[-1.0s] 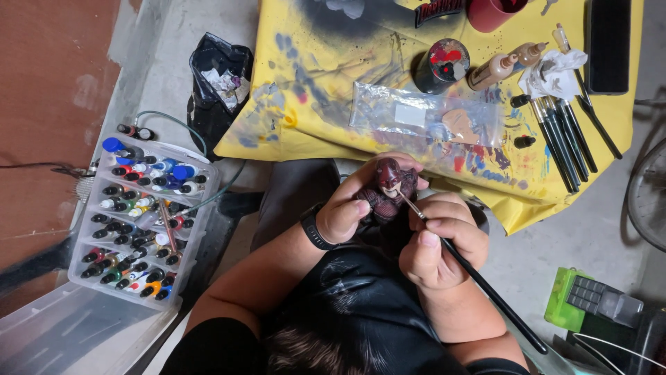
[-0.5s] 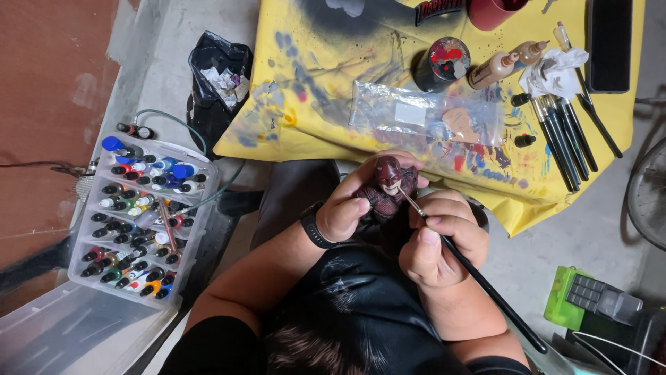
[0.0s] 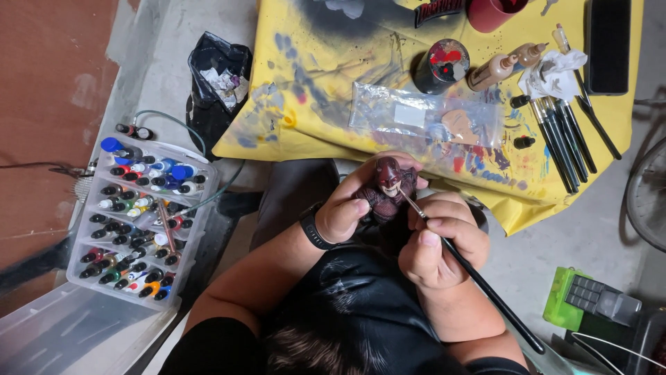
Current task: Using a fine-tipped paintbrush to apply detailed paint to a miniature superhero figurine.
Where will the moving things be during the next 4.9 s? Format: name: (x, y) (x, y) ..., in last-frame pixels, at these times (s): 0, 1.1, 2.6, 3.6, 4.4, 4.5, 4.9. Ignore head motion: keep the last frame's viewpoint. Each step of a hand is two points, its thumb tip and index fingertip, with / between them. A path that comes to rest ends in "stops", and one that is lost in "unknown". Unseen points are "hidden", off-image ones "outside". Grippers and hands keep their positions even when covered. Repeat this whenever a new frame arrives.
dark red superhero figurine: (387, 193) (386, 200) (400, 188) stops
long black fine-tipped paintbrush: (472, 272) (530, 180) (488, 269) (489, 255) (483, 257) stops
left hand: (371, 212)/(416, 165) (372, 205)/(401, 164) (406, 219)/(399, 162) (410, 219)/(393, 165) stops
right hand: (425, 230)/(428, 226) (505, 154)/(501, 155) (447, 225)/(455, 225) (452, 211)/(460, 213) (444, 210)/(451, 211) stops

